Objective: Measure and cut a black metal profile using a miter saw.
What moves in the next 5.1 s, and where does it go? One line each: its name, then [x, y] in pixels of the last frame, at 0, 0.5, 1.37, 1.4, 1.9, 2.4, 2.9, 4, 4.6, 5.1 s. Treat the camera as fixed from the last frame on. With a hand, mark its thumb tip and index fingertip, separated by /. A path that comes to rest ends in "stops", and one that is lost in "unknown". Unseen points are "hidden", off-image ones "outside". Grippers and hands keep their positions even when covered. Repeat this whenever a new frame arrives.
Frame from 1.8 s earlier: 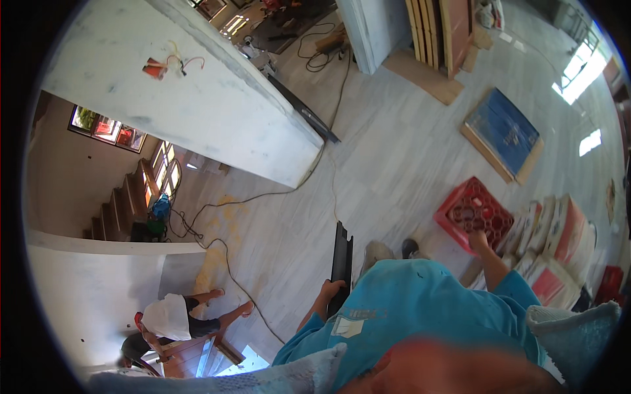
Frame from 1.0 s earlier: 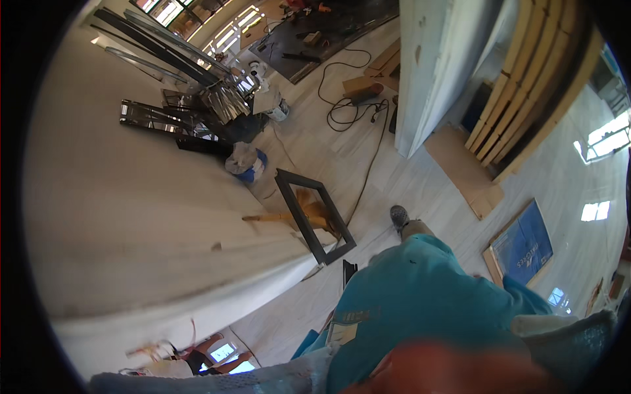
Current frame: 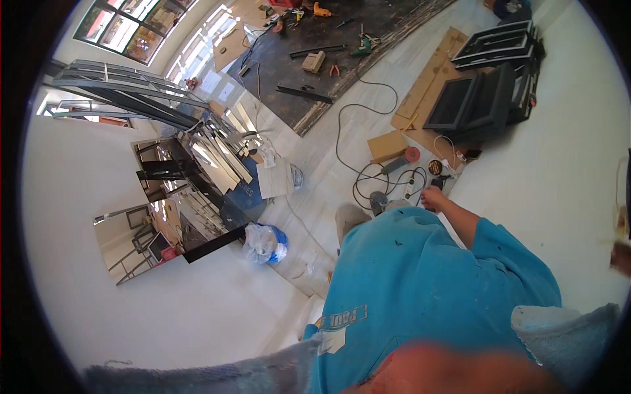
black metal profile: [357, 259] [316, 156] [287, 66] [287, 67] [295, 93] [294, 113] [294, 97] [290, 94] stops
black metal profile: hidden hidden [294, 56] [295, 56] [306, 83] [302, 102] [309, 88] stops
black profile with corner brackets: [317, 50] [317, 50] [317, 50] [317, 50] [317, 50] [312, 53] [318, 41] [316, 43] [332, 28] [338, 29]
black profile with window handle: [304, 94] [304, 94] [304, 94] [304, 94] [304, 94] [304, 94] [304, 94] [295, 95] [316, 58] [325, 63]
left hand: [336, 276]/[339, 281] [325, 177]/[329, 185] [303, 79]/[289, 91] [303, 79]/[290, 91] [307, 101]/[297, 109] [310, 118]/[299, 129] [313, 102]/[305, 106] [307, 93]/[302, 104] [312, 67]/[304, 69] [316, 68]/[310, 68]
right hand: [419, 191]/[419, 192] [384, 109]/[384, 107] [364, 37]/[372, 39] [366, 34]/[374, 36] [340, 41]/[341, 41] [333, 50]/[330, 47] [330, 37]/[332, 38] [337, 45]/[334, 40] [340, 36]/[346, 33] [344, 35]/[351, 33]

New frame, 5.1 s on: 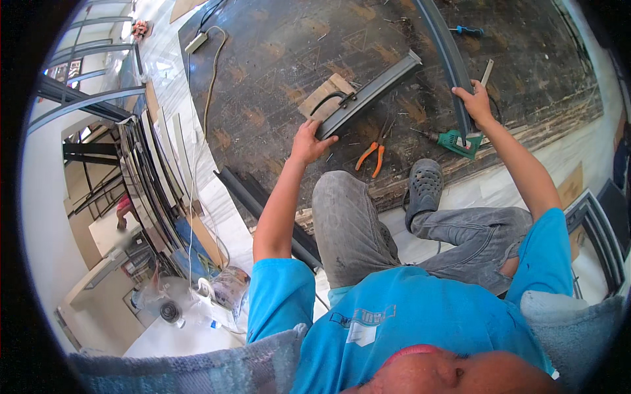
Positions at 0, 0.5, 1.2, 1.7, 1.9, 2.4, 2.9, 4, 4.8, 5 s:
black metal profile: [246, 198] [246, 198] [258, 212] [258, 208] [257, 208] [264, 219] [243, 201] [329, 58] outside outside
black profile with corner brackets: [451, 57] [443, 46] [436, 50] [427, 41] stops
black profile with window handle: [367, 96] [369, 96] [361, 107] [358, 108] [358, 109] [352, 108] [334, 124] [354, 107] [260, 111] [255, 112]
left hand: [336, 138]/[321, 122] [332, 143]/[317, 121] [281, 224]/[266, 231] [298, 229]/[281, 233] [296, 229]/[285, 232] [282, 241]/[280, 243] [257, 244]/[262, 244] [333, 159]/[322, 131] [254, 168]/[241, 165] [256, 161]/[239, 157]
right hand: [454, 87]/[466, 81] [449, 77]/[467, 67] [451, 78]/[458, 69] [394, 74]/[387, 60] [393, 94]/[380, 78] [385, 93]/[368, 76] [332, 104]/[311, 90] [379, 60]/[371, 30] [401, 10]/[401, 10] [421, 10]/[415, 13]

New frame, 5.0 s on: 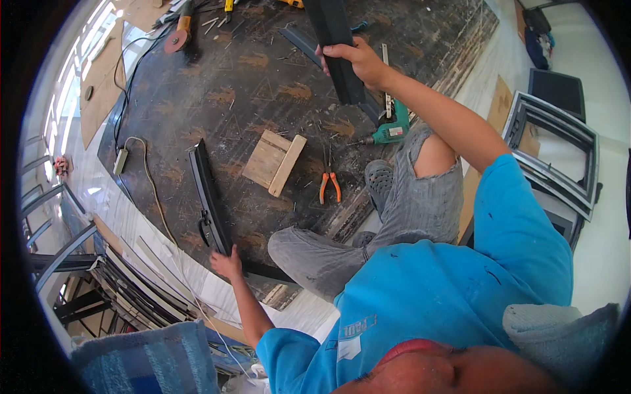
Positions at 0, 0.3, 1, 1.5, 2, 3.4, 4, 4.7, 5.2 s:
black metal profile: [332, 30] [243, 30] [160, 206] [156, 280] outside [250, 234] [256, 249] stops
black profile with corner brackets: [314, 54] [314, 54] [341, 55] outside [334, 158] [359, 159] [358, 178] [368, 186] [391, 154]
left hand: [236, 241]/[219, 245] [280, 127]/[246, 110] [222, 282]/[230, 259] [204, 318]/[216, 266] outside/[176, 384] [277, 268]/[247, 260] [293, 257]/[282, 244] [300, 256]/[298, 253] [303, 174]/[294, 173]
right hand: [324, 53]/[317, 55] [285, 113]/[291, 66] [360, 92]/[362, 80] [402, 72]/[395, 36] [430, 134]/[400, 109] [435, 172]/[417, 144] [434, 169]/[418, 142] [436, 168]/[417, 147] [452, 184]/[442, 160]

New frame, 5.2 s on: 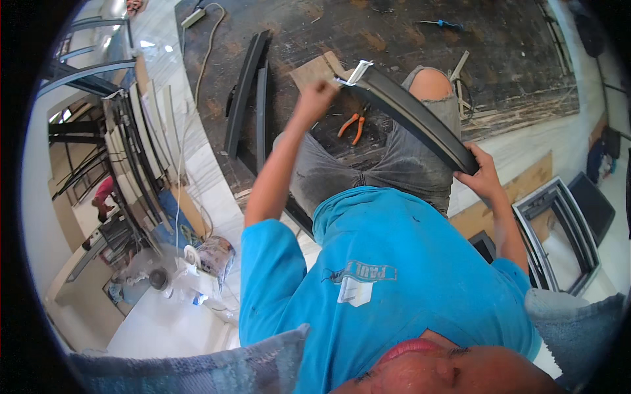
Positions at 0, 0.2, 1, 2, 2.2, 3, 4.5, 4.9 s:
black metal profile: [262, 123] [262, 123] [262, 123] [262, 123] [262, 123] [265, 126] [178, 125] [185, 72]
black profile with corner brackets: [419, 118] [424, 125] [402, 102] [399, 109] [414, 92] [394, 119] [417, 128] [416, 126]
orange-handled pliers: [356, 122] [357, 127] [296, 151] [314, 172] [282, 199] [277, 175] [277, 175] hidden
left hand: [339, 94]/[331, 92] [373, 134]/[359, 112] [308, 152]/[306, 150] [325, 168]/[322, 176] [291, 177]/[294, 185] [276, 159]/[256, 158] [298, 153]/[291, 105] [312, 136]/[311, 90]
right hand: [457, 174]/[459, 148] [458, 183]/[463, 160] [456, 136]/[454, 105] [461, 130]/[452, 98] [473, 121]/[465, 90] [457, 145]/[444, 113] [459, 136]/[442, 107] [458, 132]/[437, 103]

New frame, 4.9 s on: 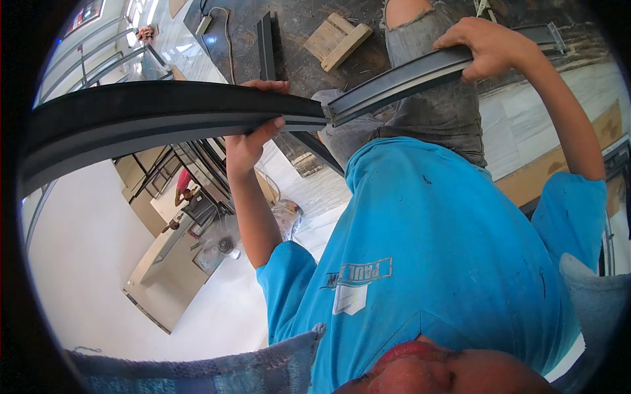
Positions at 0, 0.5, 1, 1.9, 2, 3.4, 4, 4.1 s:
black metal profile: [173, 110] [194, 130] [203, 144] [199, 112] [199, 113] [231, 101] [251, 103] [247, 101]
black profile with corner brackets: [419, 74] [417, 76] [415, 80] [417, 80] [417, 80] [427, 86] [444, 11] outside
left hand: [279, 123]/[266, 83] [239, 137]/[233, 102] [313, 137]/[285, 112] [339, 143]/[327, 122] [339, 143]/[327, 123] [302, 140]/[313, 113] [316, 136]/[316, 106] [300, 135]/[310, 105]
right hand: [474, 73]/[441, 41] [474, 72]/[441, 41] [476, 73]/[441, 41] [466, 71]/[445, 47] [465, 71]/[444, 48] [491, 79]/[463, 51] [449, 18]/[453, 5] [462, 17]/[462, 0]

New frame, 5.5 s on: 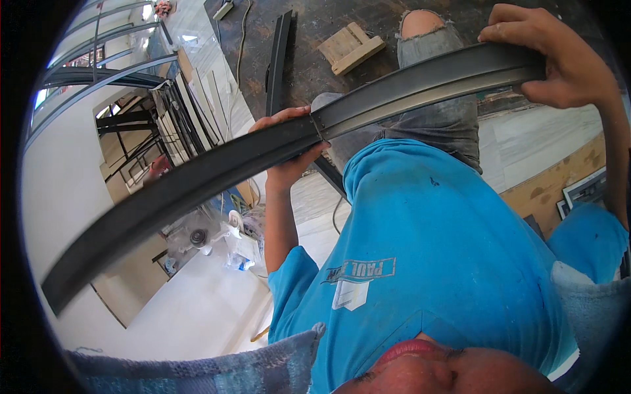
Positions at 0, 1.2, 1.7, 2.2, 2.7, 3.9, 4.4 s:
black metal profile: [187, 187] [260, 117] [305, 90] [298, 116] [268, 88] [227, 100] [222, 105]
black profile with corner brackets: [434, 81] outside outside outside outside outside outside
left hand: [330, 147]/[283, 118] [285, 175]/[299, 141] [299, 186]/[327, 145] [241, 144]/[290, 138] [214, 157]/[229, 99] [235, 83]/[244, 71] [228, 88]/[244, 73]
right hand: [540, 92]/[503, 46] [494, 27]/outside outside outside outside outside outside

